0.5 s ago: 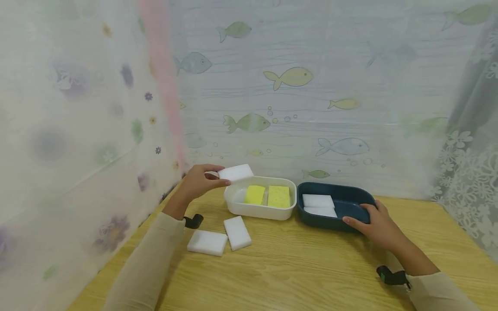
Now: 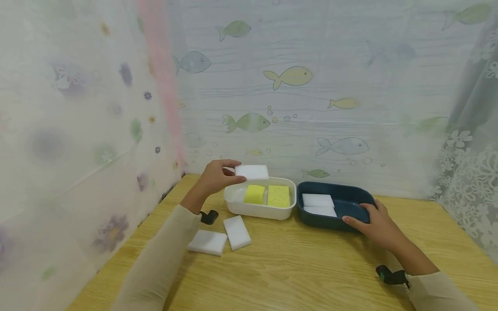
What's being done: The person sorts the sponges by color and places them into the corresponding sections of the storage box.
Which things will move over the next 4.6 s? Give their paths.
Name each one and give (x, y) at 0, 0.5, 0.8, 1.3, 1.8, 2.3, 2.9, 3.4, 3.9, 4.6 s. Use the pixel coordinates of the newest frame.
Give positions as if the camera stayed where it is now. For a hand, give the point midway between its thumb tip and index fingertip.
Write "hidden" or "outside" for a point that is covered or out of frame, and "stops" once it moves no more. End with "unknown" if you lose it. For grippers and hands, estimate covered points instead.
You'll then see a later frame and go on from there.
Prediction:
white rectangular sponge: (251, 173) (262, 175) (270, 172) (286, 172) (297, 172) (312, 178) (320, 188) (319, 195) stops
left hand: (242, 172) (253, 173) (260, 172) (274, 171) (285, 171) (298, 178) (308, 188) (307, 194) (305, 197) (305, 192)

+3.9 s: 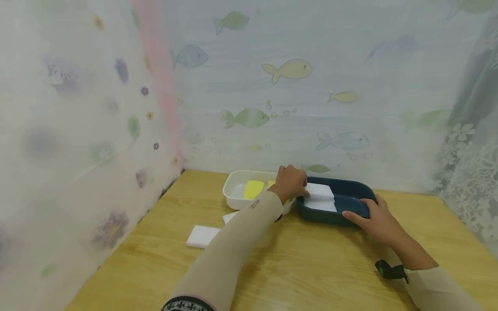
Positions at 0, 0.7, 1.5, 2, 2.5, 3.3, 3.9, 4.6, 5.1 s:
white rectangular sponge: (229, 218) (229, 218) (229, 218) (229, 218) (229, 218) (241, 236) (249, 237) (251, 235) (260, 226)
left hand: (305, 193) (305, 188) (273, 185) (247, 198) (232, 209) (236, 223) (240, 229) (242, 228) (250, 220)

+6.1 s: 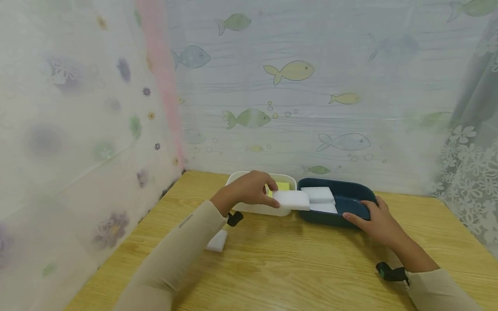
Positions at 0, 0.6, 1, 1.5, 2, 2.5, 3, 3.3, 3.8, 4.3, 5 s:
white rectangular sponge: (292, 200) (311, 196) (317, 198) (323, 202) (325, 206) (324, 205) (323, 206) stops
white rectangular sponge: (218, 242) (218, 242) (218, 242) (218, 242) (218, 242) (218, 242) (218, 242) (218, 242) (218, 242) (218, 242) (201, 229)
left hand: (276, 200) (296, 195) (303, 197) (308, 200) (308, 204) (306, 206) (307, 205) (303, 199) (268, 197) (226, 207) (199, 230)

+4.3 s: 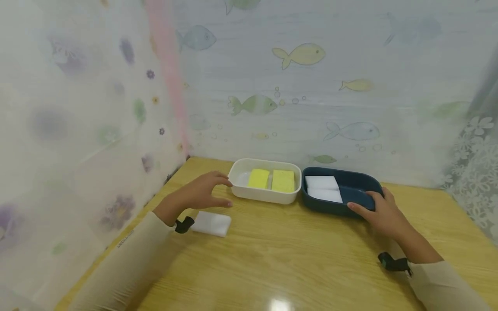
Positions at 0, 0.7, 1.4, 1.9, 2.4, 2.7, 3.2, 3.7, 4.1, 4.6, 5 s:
white rectangular sponge: (211, 224) (209, 221) (211, 222) (217, 214) (230, 202) (239, 197) (265, 192) (282, 185) (299, 177) (311, 173) (318, 172)
left hand: (230, 196) (203, 217) (203, 219) (209, 212) (223, 202) (231, 197) (249, 191) (265, 183) (280, 176) (293, 170) (301, 169)

